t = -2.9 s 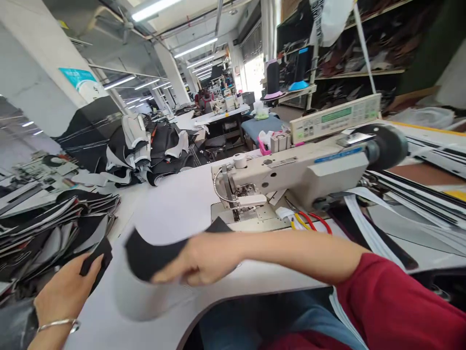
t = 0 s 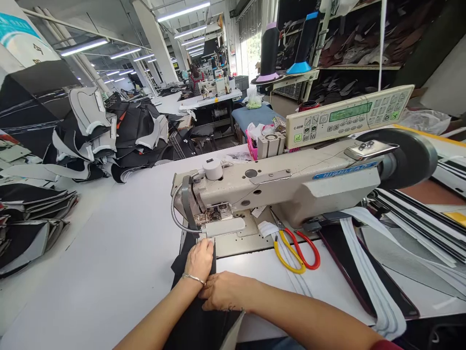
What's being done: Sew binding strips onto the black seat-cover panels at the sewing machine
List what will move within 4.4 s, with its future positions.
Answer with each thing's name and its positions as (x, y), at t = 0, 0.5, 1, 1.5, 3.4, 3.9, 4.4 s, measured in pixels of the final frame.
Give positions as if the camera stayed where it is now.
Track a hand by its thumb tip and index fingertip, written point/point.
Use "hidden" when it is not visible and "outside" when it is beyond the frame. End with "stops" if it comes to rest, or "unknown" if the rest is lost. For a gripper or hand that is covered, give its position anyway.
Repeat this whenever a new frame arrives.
black seat-cover panel with grey backing: (200, 316) (204, 297) (200, 285) (203, 280) (173, 223) (175, 220) (176, 217)
left hand: (207, 249)/(211, 245) (209, 246)/(214, 243) (208, 240)/(214, 238) (210, 237)/(215, 238) unknown

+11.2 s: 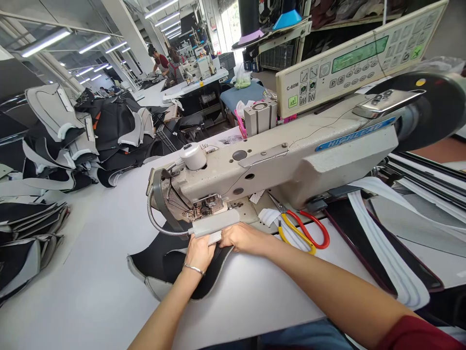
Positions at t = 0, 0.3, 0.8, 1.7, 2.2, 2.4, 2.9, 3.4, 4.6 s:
black seat-cover panel with grey backing: (169, 258) (170, 259) (169, 259) (152, 233) (151, 215) (152, 215) (155, 197) hidden (155, 193)
rounded grey fabric flap: (212, 238) (213, 238) (218, 238) (208, 240) (168, 242) (170, 255) (165, 249) (165, 242) (165, 231)
left hand: (211, 238)/(217, 237) (213, 237)/(218, 235) (214, 239)/(215, 233) (207, 241)/(215, 235) (208, 231)/(212, 231) (206, 240)/(213, 234) (199, 232)/(209, 233) (200, 234)/(204, 240) (200, 216)/(203, 215)
right hand: (228, 245)/(226, 253) (231, 242)/(226, 250) (232, 244)/(228, 250) (214, 259)/(212, 252) (196, 260)/(193, 249) (203, 275)/(200, 259) (200, 263)/(196, 243) (198, 266)/(196, 246) (200, 255)/(195, 239)

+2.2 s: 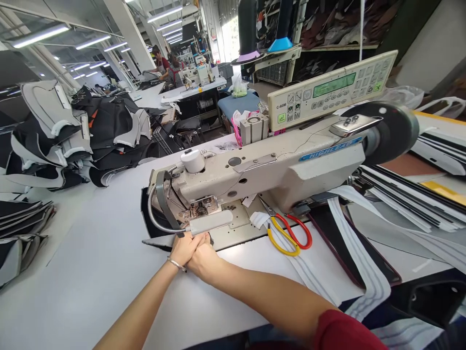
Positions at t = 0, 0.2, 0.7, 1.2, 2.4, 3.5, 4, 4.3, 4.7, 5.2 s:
black seat-cover panel with grey backing: (148, 214) (149, 214) (152, 197) hidden (153, 193) (142, 245) (144, 243) (146, 240) (144, 249) (144, 249)
rounded grey fabric flap: (162, 242) (163, 256) (158, 249) (158, 243) (159, 231) (134, 308) (126, 309) (136, 292) (150, 320) (156, 319)
white striped binding strip: (306, 270) (306, 270) (306, 270) (306, 270) (306, 270) (217, 323) (224, 288) (222, 286) (218, 291) (214, 291)
left hand: (202, 231)/(205, 232) (199, 240)/(207, 235) (192, 233)/(202, 235) (194, 235)/(198, 241) (194, 217)/(198, 217) (201, 261)/(212, 267) (191, 289)/(191, 259) (180, 270)/(189, 253) (187, 258)/(196, 245) (185, 263)/(195, 246)
right hand: (189, 260)/(186, 250) (195, 275)/(193, 260) (192, 263)/(190, 244) (191, 266)/(189, 247) (192, 255)/(188, 239) outside (204, 248)/(205, 250) (205, 248)/(202, 247) (204, 253)/(195, 243) (208, 246)/(205, 242)

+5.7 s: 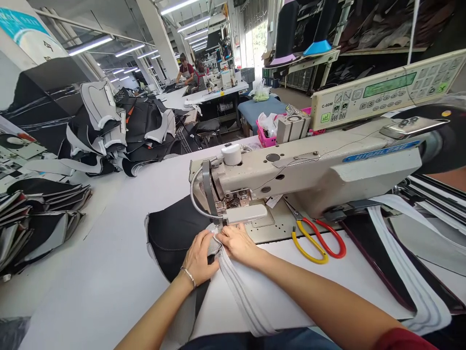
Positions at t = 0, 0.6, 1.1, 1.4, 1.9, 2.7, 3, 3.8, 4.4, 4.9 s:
black seat-cover panel with grey backing: (173, 235) (182, 223) (184, 225) (182, 223) (183, 216) (183, 207) stops
rounded grey fabric flap: (187, 306) (199, 284) (201, 286) (201, 284) (195, 259) (194, 251) (194, 251) (194, 251) (194, 251) (197, 255)
white striped binding strip: (240, 292) (249, 286) (253, 288) (253, 291) (259, 287) (238, 307) (239, 308) (223, 299) (271, 268) (353, 346)
scissors with red and yellow handles: (310, 231) (310, 231) (310, 231) (310, 231) (310, 231) (310, 231) (313, 235) (301, 239) (291, 242) (310, 230)
left hand: (213, 257)/(217, 236) (224, 241)/(225, 224) (228, 241)/(229, 229) (225, 244)/(229, 230) (223, 238)/(230, 230) (234, 242)/(234, 245) (229, 243)/(231, 244) (220, 237)/(222, 239) (274, 238)/(272, 240) (241, 254)/(246, 255)
right hand: (222, 243)/(218, 239) (232, 234)/(232, 236) (234, 232)/(235, 237) (233, 233)/(234, 238) (236, 242)/(236, 235) (287, 251)/(281, 249) (319, 247)/(308, 226) unknown

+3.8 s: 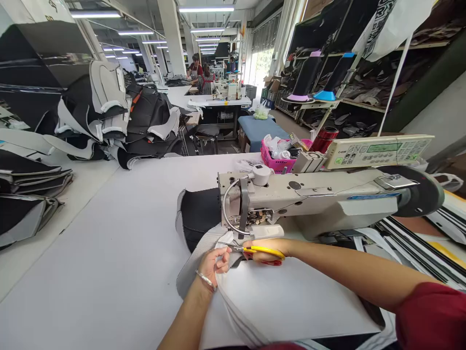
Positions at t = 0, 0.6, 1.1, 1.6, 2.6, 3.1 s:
black seat-cover panel with grey backing: (198, 214) (198, 214) (197, 213) (195, 213) (195, 212) (199, 197)
rounded grey fabric flap: (198, 259) (198, 259) (206, 265) (199, 259) (198, 256) (196, 236)
white striped binding strip: (232, 311) (276, 283) outside stops
scissors with red and yellow handles: (301, 257) (294, 260) (310, 251) (309, 254) stops
left hand: (228, 248)/(230, 251) (281, 255)/(277, 256) (248, 268)/(252, 269) (232, 255)/(239, 253) (235, 261)/(242, 256) (230, 244)/(233, 247)

